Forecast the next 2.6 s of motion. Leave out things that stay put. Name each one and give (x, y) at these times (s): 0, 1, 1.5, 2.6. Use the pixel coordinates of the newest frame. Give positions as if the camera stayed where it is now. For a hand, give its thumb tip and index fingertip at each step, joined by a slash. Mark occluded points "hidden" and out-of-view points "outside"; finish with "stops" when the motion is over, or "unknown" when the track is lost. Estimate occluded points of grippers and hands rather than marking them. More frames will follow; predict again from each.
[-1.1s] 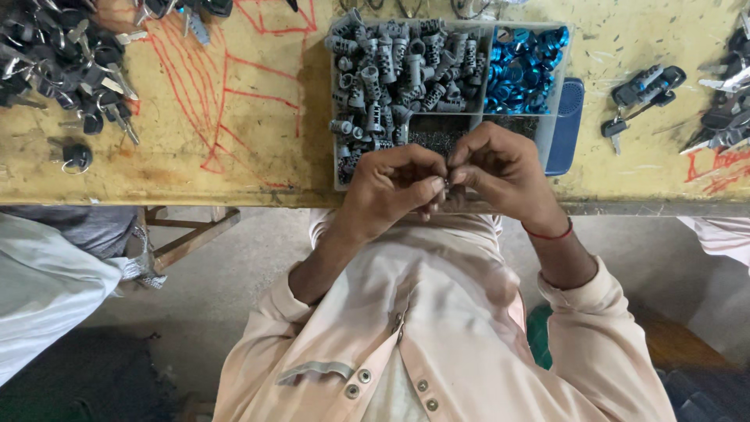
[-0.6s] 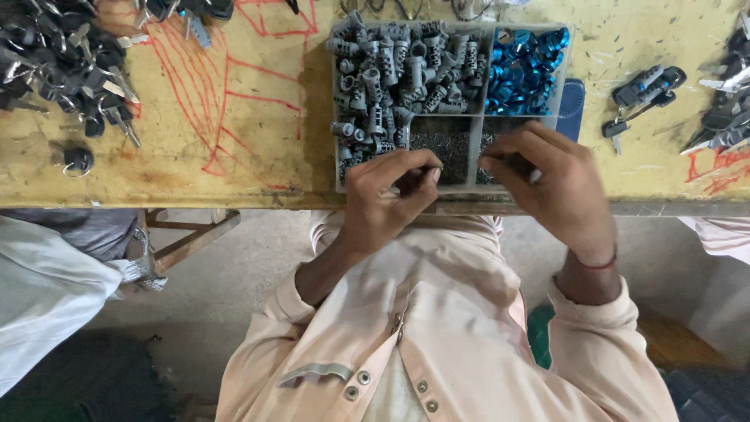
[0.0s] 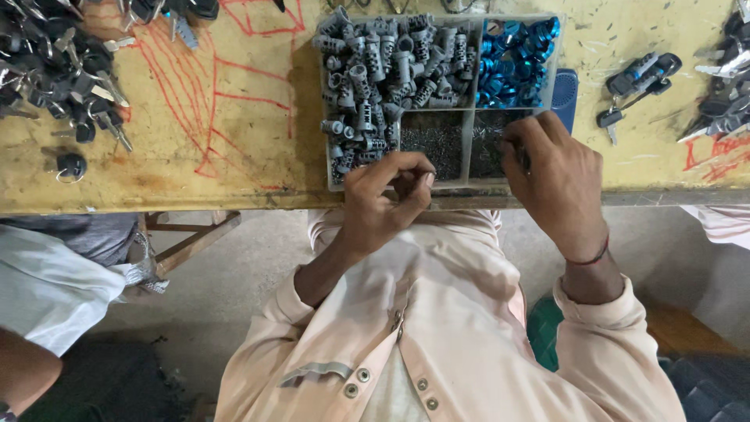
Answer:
small grey lock cylinder: (420, 179) (444, 198) (425, 207) (451, 185)
left hand: (429, 178)/(427, 167) (435, 202)/(436, 192) (428, 213)/(433, 210) (437, 191)/(434, 191)
right hand: (503, 148)/(510, 141) (453, 198)/(460, 190) (462, 159)/(465, 137) (468, 184)/(452, 169)

